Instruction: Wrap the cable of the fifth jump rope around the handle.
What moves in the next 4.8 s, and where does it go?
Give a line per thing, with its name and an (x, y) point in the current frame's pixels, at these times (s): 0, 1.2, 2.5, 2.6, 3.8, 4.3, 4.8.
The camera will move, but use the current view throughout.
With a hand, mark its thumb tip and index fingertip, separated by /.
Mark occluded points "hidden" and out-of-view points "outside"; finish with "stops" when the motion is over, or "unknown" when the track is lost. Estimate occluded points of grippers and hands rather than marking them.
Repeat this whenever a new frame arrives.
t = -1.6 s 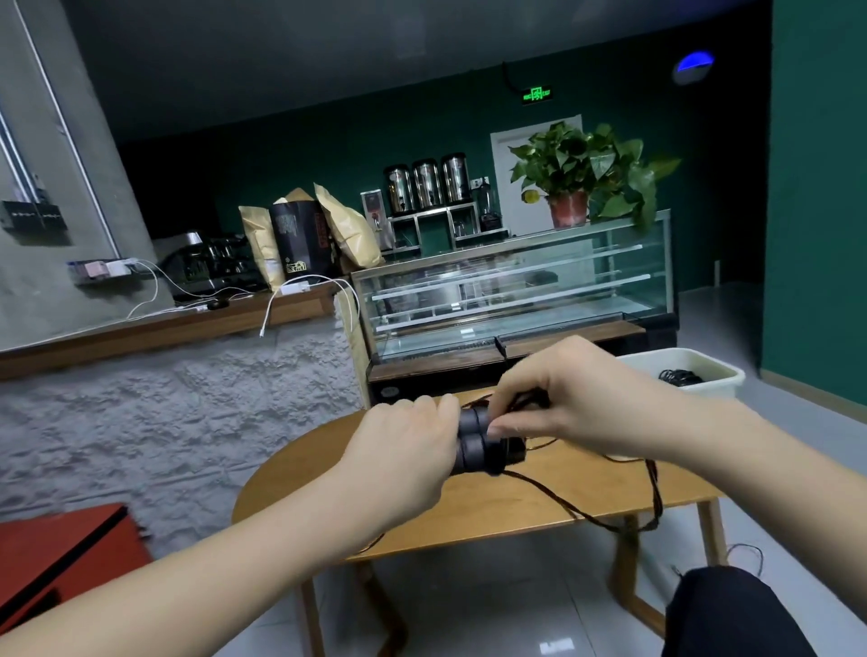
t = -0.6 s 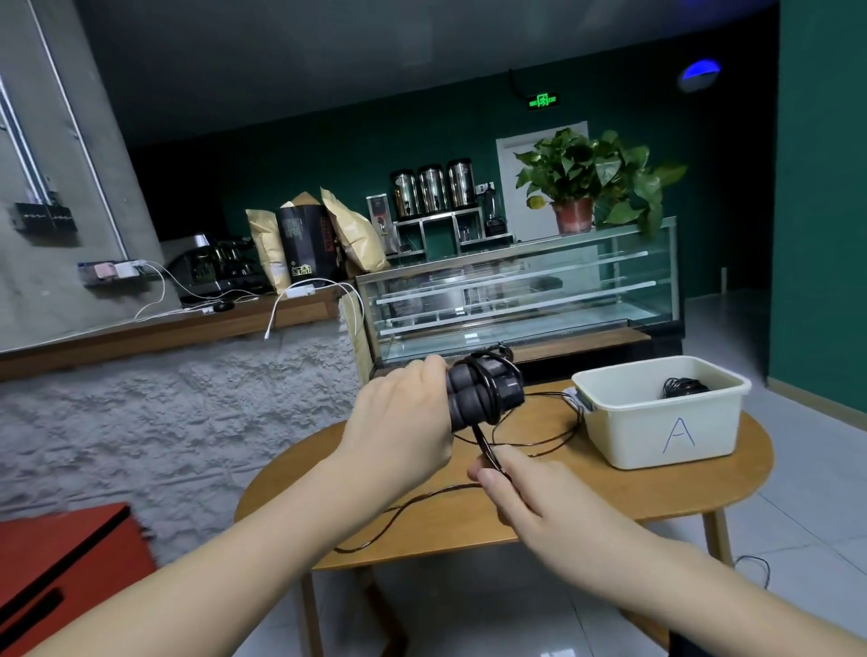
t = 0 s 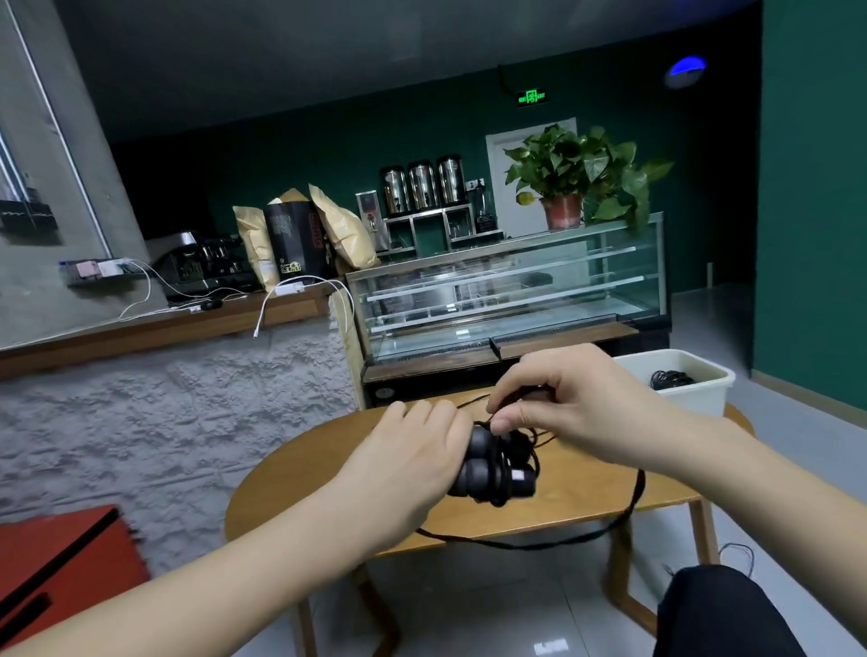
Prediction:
black jump rope with foam handles: (480, 463) (479, 425) (485, 418) (485, 432) (501, 411) (501, 458) (530, 465)
left hand: (422, 475)/(454, 442) (439, 419)/(461, 394) (444, 415)/(461, 393) (451, 418)/(468, 401) (450, 419)/(466, 393) (469, 473)/(485, 449) (487, 451)/(483, 426)
right hand: (486, 421)/(487, 410) (511, 454)/(516, 471) (489, 481)/(521, 514) (500, 449)/(512, 461) (490, 484)/(500, 498) (501, 476)/(529, 478) (536, 470)/(522, 460)

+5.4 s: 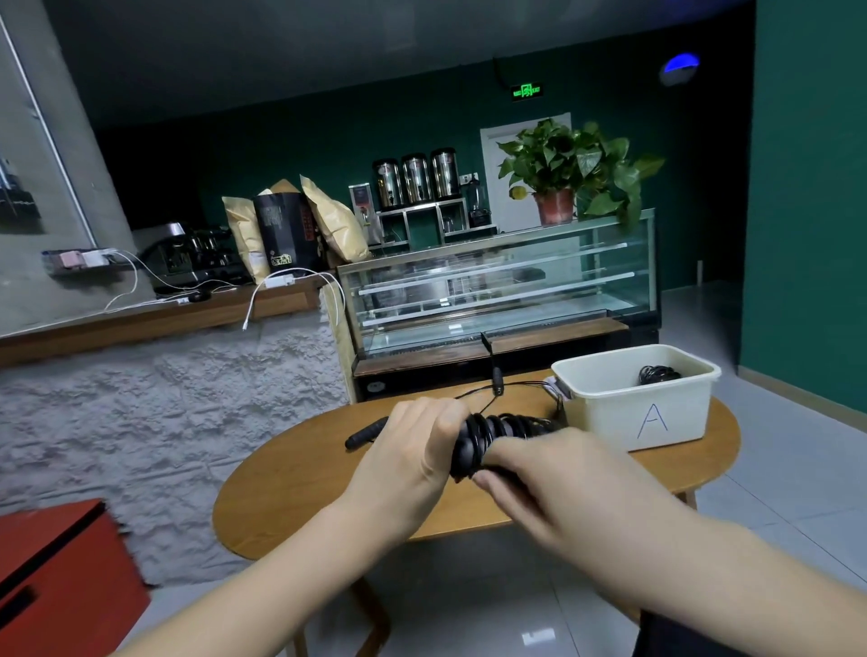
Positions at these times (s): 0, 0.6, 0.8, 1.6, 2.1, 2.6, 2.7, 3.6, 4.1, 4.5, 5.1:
black jump rope with foam handles: (481, 440) (501, 448) (489, 432) (518, 523) (437, 439) (424, 480) (430, 487) (463, 466) (442, 505) (448, 508) (463, 513)
left hand: (461, 432)/(467, 403) (470, 457)/(443, 415) (439, 450)/(440, 398) (510, 541)/(467, 425) (442, 439)/(483, 440) unknown
right hand: (473, 471)/(484, 476) (508, 475)/(506, 494) (463, 537)/(469, 543) (458, 466)/(487, 478) (472, 468)/(462, 427) (460, 463)/(442, 430) (450, 471)/(451, 427) (439, 515)/(437, 508) (475, 476)/(485, 445) (463, 459)/(472, 453) (478, 475)/(488, 486)

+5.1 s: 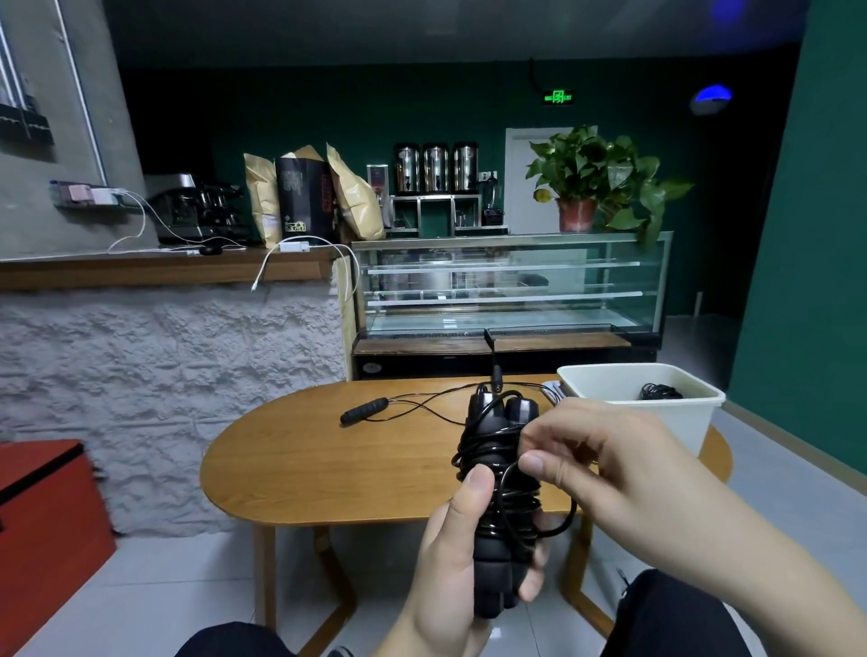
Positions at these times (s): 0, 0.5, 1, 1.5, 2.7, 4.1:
black jump rope with foam handles: (501, 490) (493, 485) (492, 487) (496, 493) (497, 481) (482, 430)
left hand: (505, 472)/(553, 493) (492, 465)/(542, 495) (482, 465)/(538, 490) (505, 480)/(549, 503) (531, 506)/(534, 510) (481, 418)/(527, 429)
right hand: (518, 455)/(528, 467) (520, 438)/(501, 439) (511, 458)/(506, 443) (511, 466)/(509, 462) (517, 459)/(514, 461) (533, 360)/(527, 373)

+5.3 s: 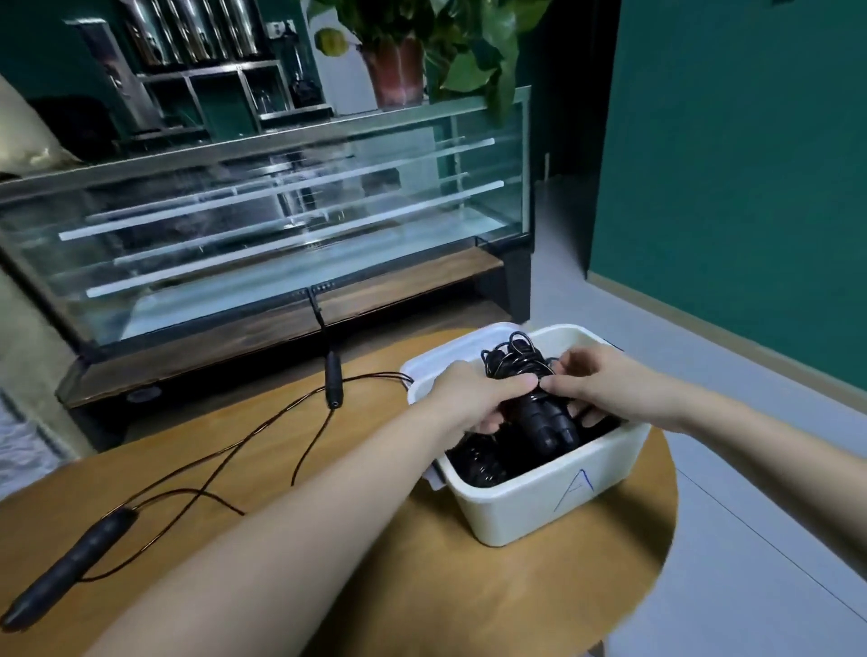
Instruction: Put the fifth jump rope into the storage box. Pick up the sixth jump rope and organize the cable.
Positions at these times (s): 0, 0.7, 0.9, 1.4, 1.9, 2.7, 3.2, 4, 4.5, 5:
black jump rope with foam handles: (230, 458) (230, 458) (230, 458) (274, 475) (295, 473) (206, 469) outside outside outside outside
left hand: (535, 378)/(511, 392) (524, 410)/(505, 413) (421, 381)/(420, 368) (69, 548)/(67, 527) (97, 563)/(86, 523) outside unknown
right hand: (537, 383)/(557, 385) (551, 389)/(566, 399) (510, 369)/(510, 364) (254, 455)/(273, 439) (300, 406)/(319, 390) (137, 594)/(146, 507) unknown

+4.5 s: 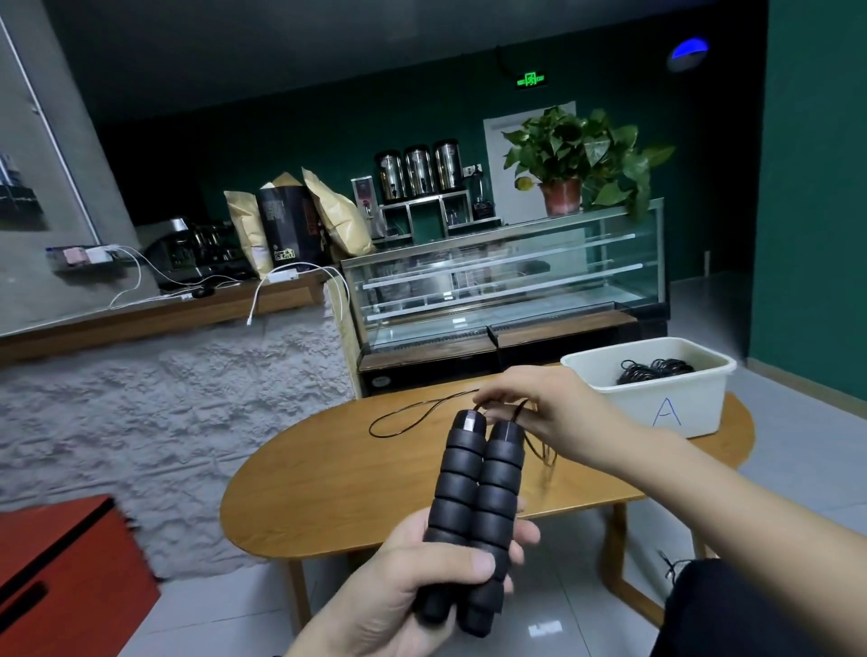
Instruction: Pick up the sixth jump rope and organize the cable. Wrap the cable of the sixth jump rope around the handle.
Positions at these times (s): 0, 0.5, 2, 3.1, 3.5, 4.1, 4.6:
black jump rope with foam handles: (473, 512) (463, 453) (426, 347) (476, 409) (456, 388) (486, 461) (461, 364)
left hand: (504, 576)/(534, 512) (489, 467)/(527, 454) (389, 364)/(414, 306) (436, 385)/(454, 368) (396, 408)/(420, 379) (450, 432)/(473, 394) (424, 393)/(431, 322)
right hand: (490, 410)/(478, 398) (469, 443)/(454, 442) (458, 429)/(451, 439) (497, 430)/(498, 454) (465, 459)/(481, 487) (489, 398)/(481, 394) (449, 477)/(439, 492)

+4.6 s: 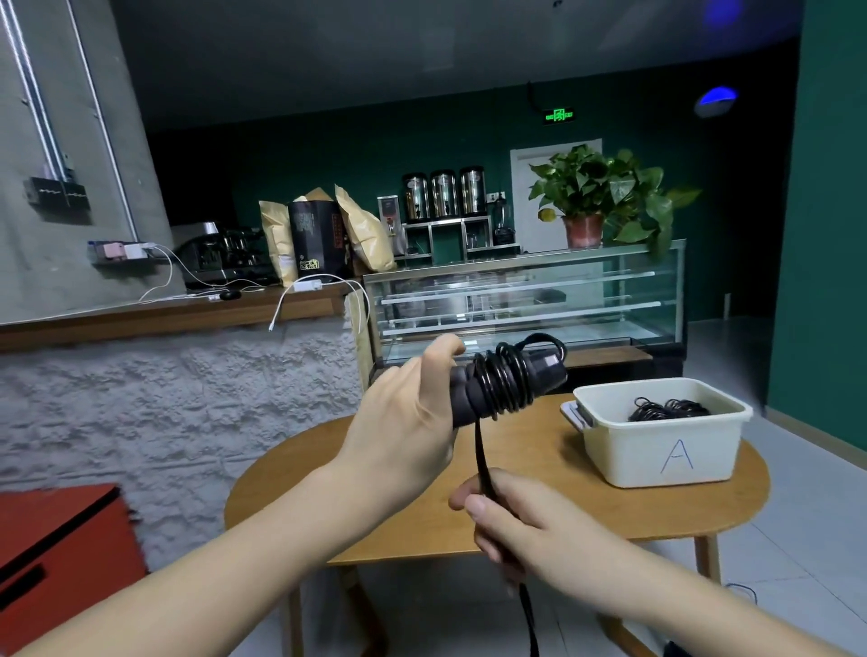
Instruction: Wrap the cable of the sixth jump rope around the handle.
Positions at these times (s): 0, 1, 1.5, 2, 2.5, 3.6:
black jump rope with foam handles: (481, 386) (511, 474) (500, 402) (515, 471) (505, 407) (517, 461)
left hand: (444, 412)/(458, 344) (477, 442)/(488, 427) (452, 407)/(468, 382) (483, 442)/(488, 423) (451, 435)/(468, 387) (486, 476)/(472, 403)
right hand: (465, 495)/(453, 509) (507, 417)/(501, 427) (442, 545)/(449, 558) (502, 402)/(501, 402) (456, 507)/(471, 525) (525, 461)/(523, 478)

